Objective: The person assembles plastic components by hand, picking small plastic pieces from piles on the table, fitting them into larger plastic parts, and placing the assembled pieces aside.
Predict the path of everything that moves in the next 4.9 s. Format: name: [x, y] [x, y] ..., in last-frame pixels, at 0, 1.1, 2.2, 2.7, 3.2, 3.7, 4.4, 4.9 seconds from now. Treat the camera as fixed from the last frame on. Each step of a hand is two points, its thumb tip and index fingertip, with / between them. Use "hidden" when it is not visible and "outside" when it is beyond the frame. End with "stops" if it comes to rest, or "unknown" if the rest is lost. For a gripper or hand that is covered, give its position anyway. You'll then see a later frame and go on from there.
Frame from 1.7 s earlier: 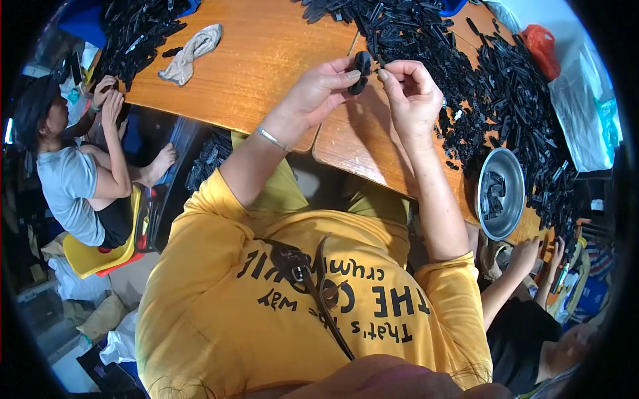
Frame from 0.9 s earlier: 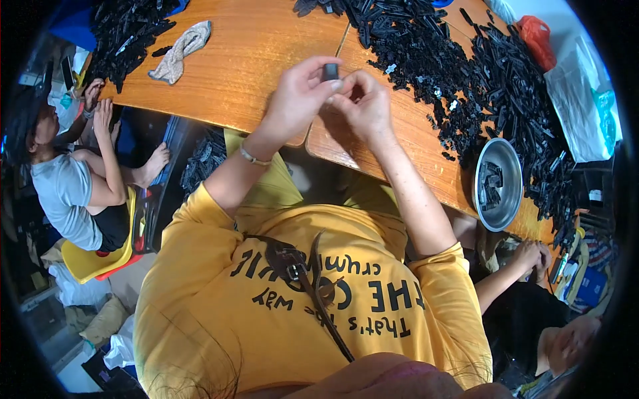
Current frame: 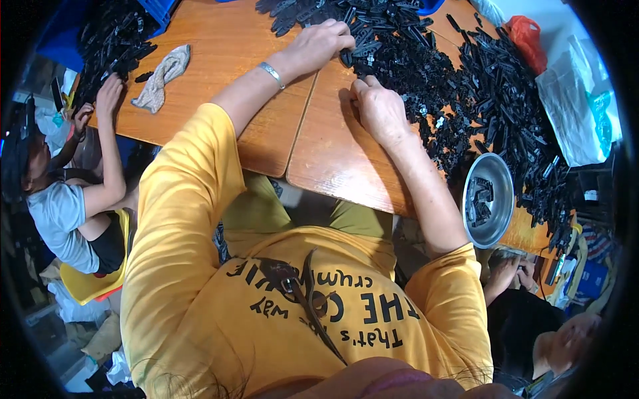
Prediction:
long black plastic shell: [346, 54] [325, 67] [325, 82] [224, 146] hidden hidden hidden hidden
long black plastic shell: hidden hidden hidden hidden hidden [366, 49] [344, 62] [333, 67]
left hand: [342, 49]/[349, 48] [324, 75]/[331, 57] [328, 95]/[331, 72] [229, 149]/[235, 136] [354, 57]/[350, 48] [359, 55]/[354, 51] [329, 63]/[343, 59] [327, 76]/[336, 58]
right hand: [362, 98]/[360, 94] [342, 87]/[351, 70] [331, 100]/[340, 90] [288, 144]/[293, 131] [379, 84]/[373, 78] [366, 89]/[364, 80] [357, 73]/[363, 70] [352, 81]/[358, 81]

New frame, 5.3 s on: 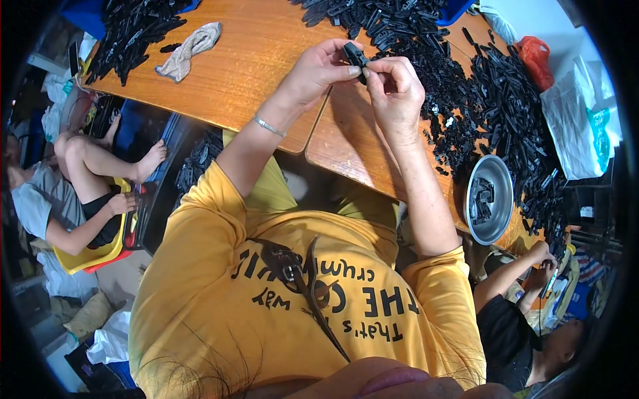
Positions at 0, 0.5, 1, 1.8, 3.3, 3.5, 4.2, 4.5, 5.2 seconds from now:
long black plastic shell: [355, 60] [319, 81] hidden hidden hidden hidden hidden hidden hidden
long black plastic shell: hidden hidden hidden [342, 4] [344, 41] [354, 46] [356, 56] [351, 57] hidden
left hand: [357, 70]/[361, 47] [323, 92]/[328, 75] [192, 147]/[199, 133] [330, 18]/[335, 16] [340, 31]/[348, 24] [348, 35]/[358, 26] [353, 59]/[356, 38] [358, 68]/[357, 42] [196, 166]/[202, 150]
right hand: [370, 70]/[374, 68] [315, 102]/[334, 99] [362, 105]/[371, 101] [378, 116]/[375, 106] [360, 61]/[373, 62] [365, 58]/[375, 56] [366, 64]/[373, 61] [354, 76]/[366, 73] [375, 98]/[382, 93]

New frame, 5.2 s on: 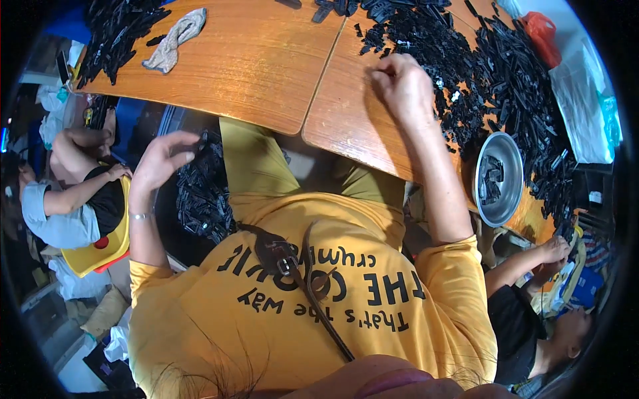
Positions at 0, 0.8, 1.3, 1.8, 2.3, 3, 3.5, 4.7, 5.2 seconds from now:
long black plastic shell: [289, 2] [289, 6] [289, 27] [284, 44] [298, 45] [326, 43] [332, 65] [279, 75] hidden
small black plastic insert: hidden hidden [345, 65] [341, 65] [326, 52] [345, 51] hidden hidden hidden
left hand: [192, 157]/[197, 140] [286, 8]/outside [288, 34]/[281, 24] [289, 49]/[281, 36] [299, 52]/[296, 40] [329, 52]/[332, 32] [330, 65]/[343, 50] [287, 83]/[291, 71] [254, 57]/[250, 48]
right hand: [375, 74]/[382, 69] [370, 79]/[367, 69] [350, 71]/[351, 63] [344, 74]/[346, 64] [335, 60]/[338, 55] [353, 59]/[358, 55] [348, 53]/[352, 48] [287, 100]/[304, 93] [379, 56]/[371, 49]

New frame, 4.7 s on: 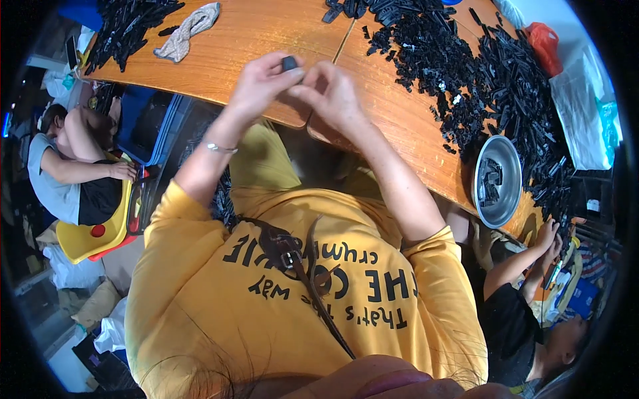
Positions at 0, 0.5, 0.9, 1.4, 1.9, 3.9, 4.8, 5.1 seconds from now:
long black plastic shell: [332, 14] [332, 14] [333, 10] [338, 26] [338, 34] [338, 17] [342, 32] [340, 32]
left hand: [296, 76]/[300, 65] [265, 51]/[261, 42] [333, 17]/[323, 7] [341, 33]/[345, 21] [347, 44]/[351, 33] [326, 16]/[342, 10] [332, 38]/[352, 27] [337, 42]/[349, 24]
right hand: [295, 93]/[311, 87] [385, 56]/[377, 49] [368, 58]/[370, 55] [360, 40]/[363, 35] [358, 47]/[362, 41] [357, 30]/[363, 25] [357, 31]/[365, 28] [355, 38]/[363, 35]

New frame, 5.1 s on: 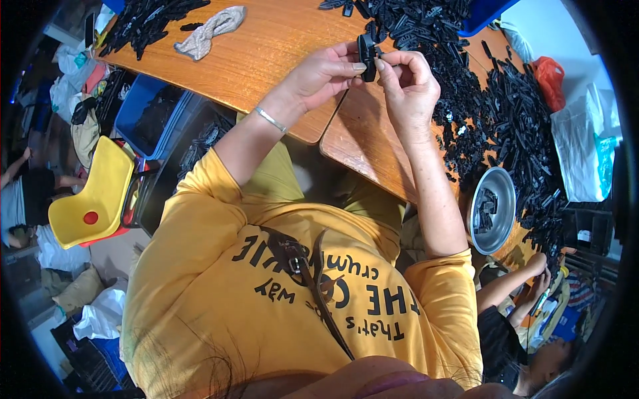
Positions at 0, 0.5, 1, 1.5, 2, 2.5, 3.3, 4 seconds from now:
long black plastic shell: [366, 58] [358, 57] [358, 60] [285, 96] hidden hidden hidden hidden
long black plastic shell: hidden hidden hidden hidden hidden [368, 35] [371, 44] [371, 51]
small black plastic insert: hidden hidden hidden hidden hidden [376, 74] [379, 56] hidden
left hand: [360, 66]/[372, 49] [360, 72]/[366, 48] [360, 73]/[366, 53] [288, 94]/[295, 97] [275, 65]/[280, 53] [363, 33]/[364, 26] [365, 44]/[372, 38] [368, 54]/[376, 41]
right hand: [377, 64]/[385, 62] [367, 71]/[374, 69] [363, 77]/[372, 73] [283, 118]/[303, 117] [387, 72]/[395, 66] [382, 76]/[391, 73] [376, 63]/[389, 64] [376, 61]/[385, 62]

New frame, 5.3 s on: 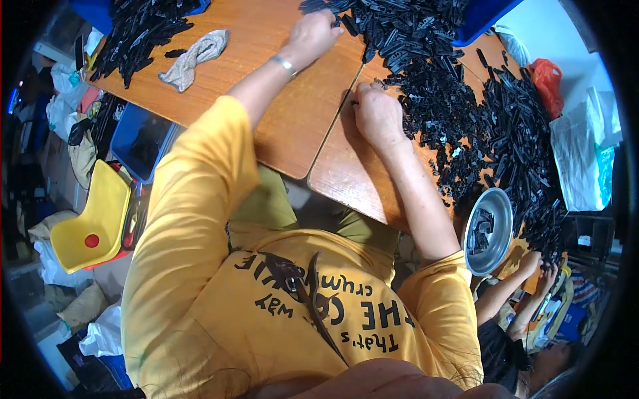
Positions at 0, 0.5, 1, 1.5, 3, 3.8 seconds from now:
long black plastic shell: [335, 23] [333, 36] [357, 58] [361, 70] [317, 91] hidden
small black plastic insert: [354, 103] [350, 98] [370, 63] [375, 75] hidden hidden
left hand: [342, 31]/[332, 24] [325, 40]/[321, 31] [354, 65]/[355, 49] [362, 81]/[365, 63] [324, 106]/[328, 80] [319, 24]/[316, 2]
right hand: [357, 106]/[364, 100] [350, 103]/[366, 99] [368, 76]/[387, 78] [372, 84]/[387, 83] [312, 116]/[327, 107] [364, 97]/[371, 93]

